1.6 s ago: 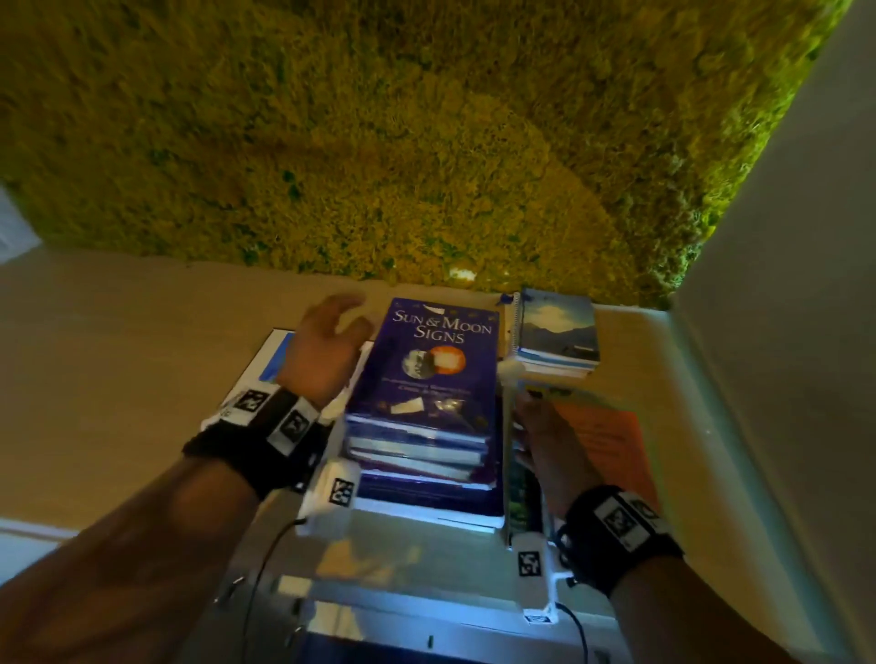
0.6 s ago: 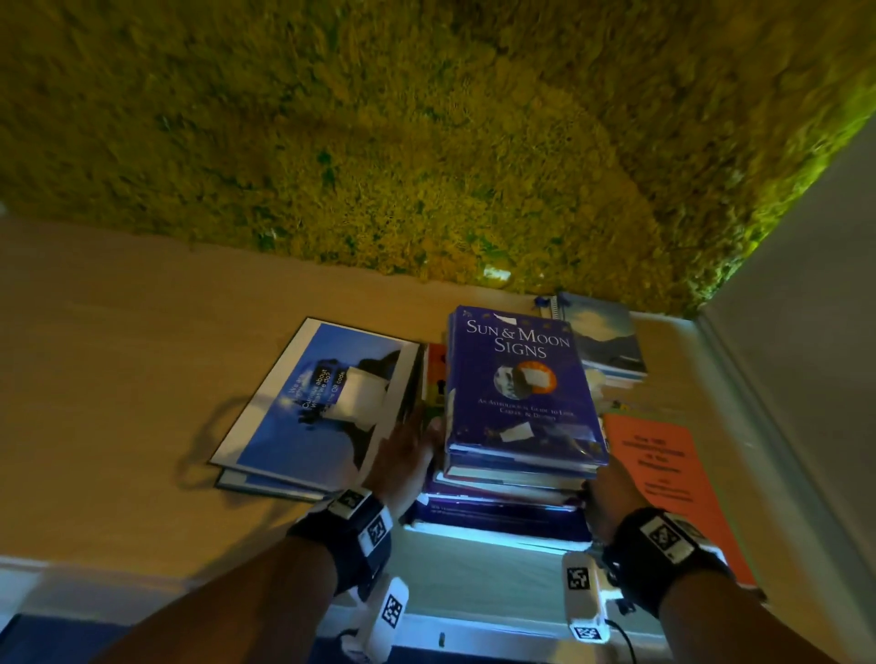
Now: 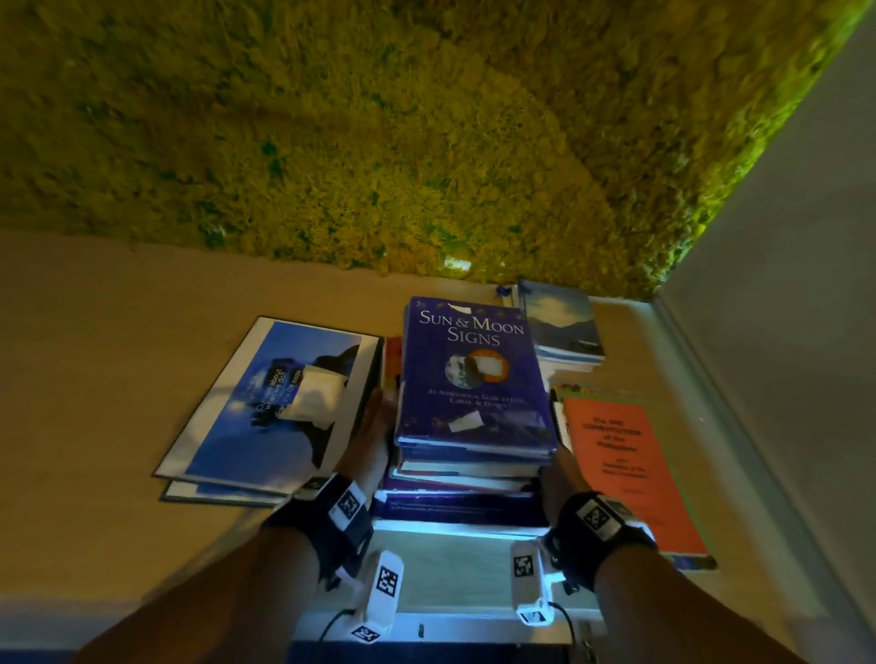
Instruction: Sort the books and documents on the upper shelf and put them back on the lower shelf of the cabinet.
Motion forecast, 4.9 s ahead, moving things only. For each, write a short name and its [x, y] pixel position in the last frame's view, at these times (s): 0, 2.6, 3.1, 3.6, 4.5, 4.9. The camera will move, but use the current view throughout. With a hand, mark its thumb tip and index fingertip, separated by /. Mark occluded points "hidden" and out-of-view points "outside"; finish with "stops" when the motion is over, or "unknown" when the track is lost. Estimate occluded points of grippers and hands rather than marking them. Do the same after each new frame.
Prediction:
book stack topped by purple Sun & Moon Signs: [468, 408] outside [368, 590] [355, 560] [341, 567] [334, 580]
left hand: [397, 397]/[414, 423] outside [320, 574]/[341, 573] [282, 562]/[298, 542] [285, 584]/[293, 560] [286, 581]/[290, 555]
right hand: [529, 408]/[502, 416] outside [415, 576]/[405, 593] [397, 554]/[384, 541] [372, 557]/[367, 534] [368, 578]/[370, 535]

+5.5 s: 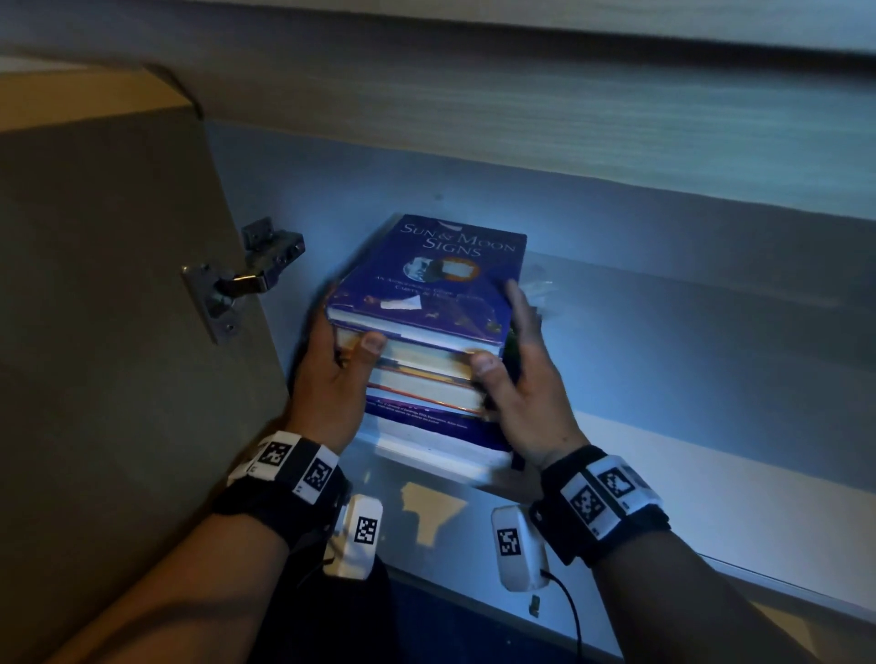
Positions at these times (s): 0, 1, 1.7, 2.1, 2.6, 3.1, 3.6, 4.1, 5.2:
book stack topped by purple Sun & Moon Signs: [431, 329] [421, 321] [426, 327] [421, 333] stops
left hand: [379, 334]/[347, 288] [378, 390]/[330, 316] [386, 378]/[344, 322] [374, 389]/[332, 327] [369, 351]/[337, 309] [365, 368]/[346, 321] [352, 347]/[297, 298] [368, 374]/[334, 318] [355, 384]/[344, 352]
right hand: [470, 350]/[513, 279] [463, 422]/[499, 328] [483, 427]/[484, 385] [478, 445]/[467, 421] [431, 399]/[500, 301] [445, 389]/[502, 307] [455, 364]/[509, 288] [501, 379]/[532, 328] [461, 421]/[480, 373]

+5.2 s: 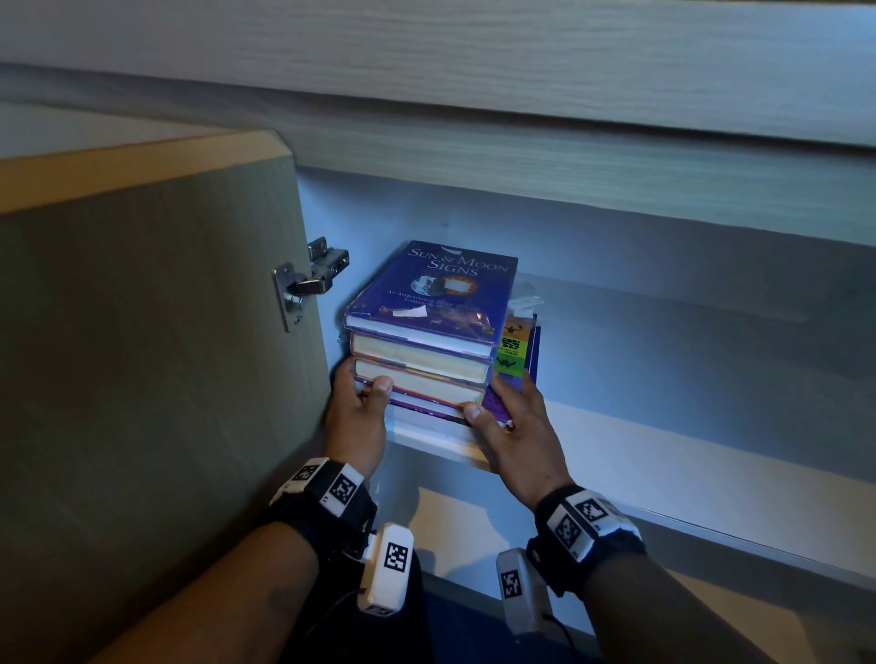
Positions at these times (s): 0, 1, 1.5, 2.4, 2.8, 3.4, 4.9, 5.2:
book stack topped by purple Sun & Moon Signs: [435, 333] [433, 328] [429, 345] hidden hidden hidden [459, 349] [459, 349]
pair of thin blue photo-cover books: hidden hidden [408, 14] outside [452, 21] outside outside outside
left hand: [382, 379]/[373, 352] [404, 371]/[332, 310] [424, 366]/[366, 303] outside/[320, 19] [374, 11]/[351, 40] outside outside [831, 589]/[775, 511]
right hand: [476, 405]/[490, 371] [473, 359]/[466, 316] [492, 374]/[486, 312] outside outside outside unknown

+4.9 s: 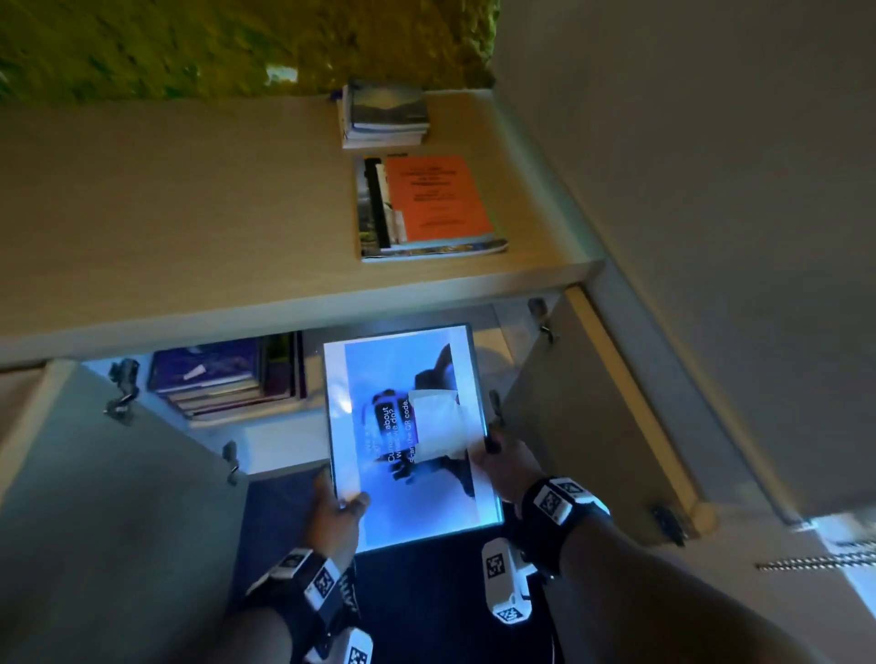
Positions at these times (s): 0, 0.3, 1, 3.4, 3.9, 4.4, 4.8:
pair of thin blue photo-cover books: [411, 431] [433, 382] [447, 334] hidden hidden hidden hidden
magazine stack topped by orange Constitution booklet: [427, 205] [427, 205] [427, 205] [427, 205] [425, 206] [426, 250] [389, 142]
left hand: [357, 507]/[352, 474] [393, 417]/[383, 394] [432, 372]/[428, 344] [428, 406]/[435, 389] [381, 192]/[367, 192] [383, 242]/[376, 203] [325, 162]/[314, 126]
right hand: [474, 450]/[476, 451] [486, 396]/[491, 388] [478, 331]/[487, 323] unknown

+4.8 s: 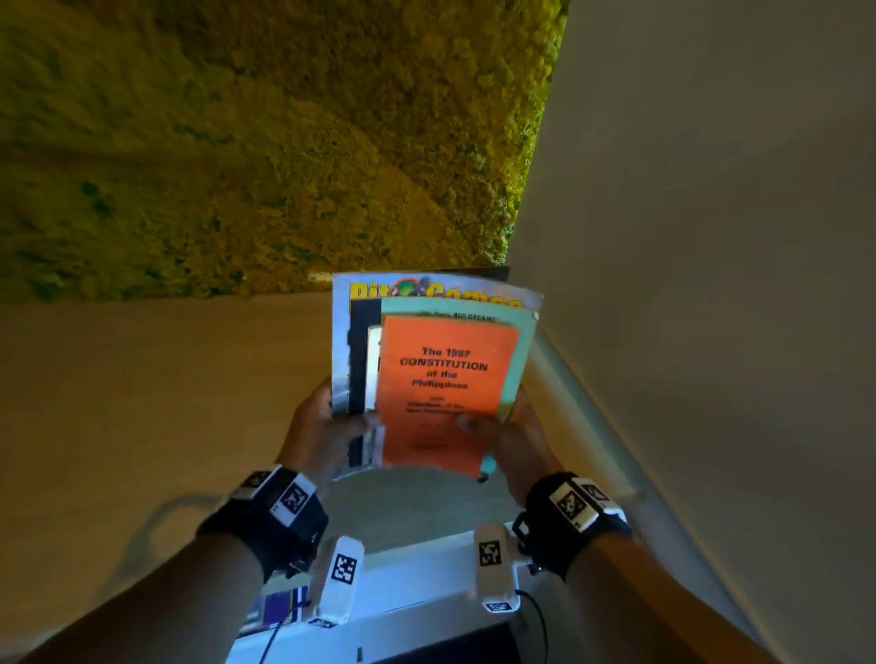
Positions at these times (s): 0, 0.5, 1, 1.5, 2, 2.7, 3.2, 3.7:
magazine stack topped by orange Constitution booklet: [435, 381] [427, 408] [426, 407] [423, 398] [440, 514] outside [430, 594] [381, 545]
left hand: [384, 423]/[374, 385] [382, 447]/[373, 424] [363, 438]/[374, 417] [381, 474]/[369, 413] [380, 610]/[374, 533] outside [410, 614]/[402, 588] [362, 568]/[356, 538]
right hand: [462, 428]/[469, 390] [448, 442]/[464, 405] [460, 443]/[470, 415] [441, 435]/[458, 409] [503, 584]/[518, 530] outside [463, 607]/[461, 593] [407, 553]/[409, 539]

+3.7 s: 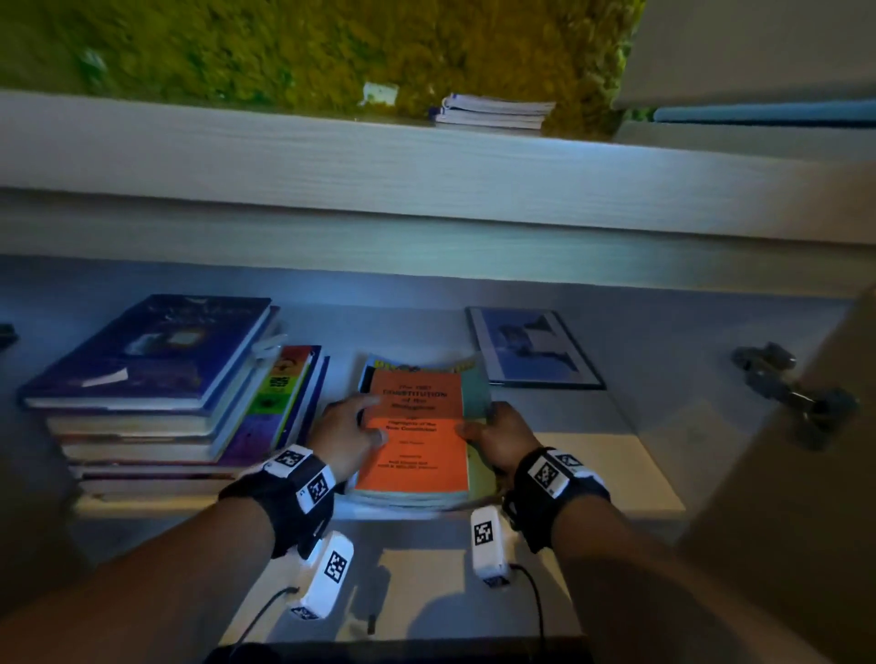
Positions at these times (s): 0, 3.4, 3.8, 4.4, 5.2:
small notebook stack with mountain cover: [493, 112] [493, 112] [493, 112] [479, 131] [320, 55]

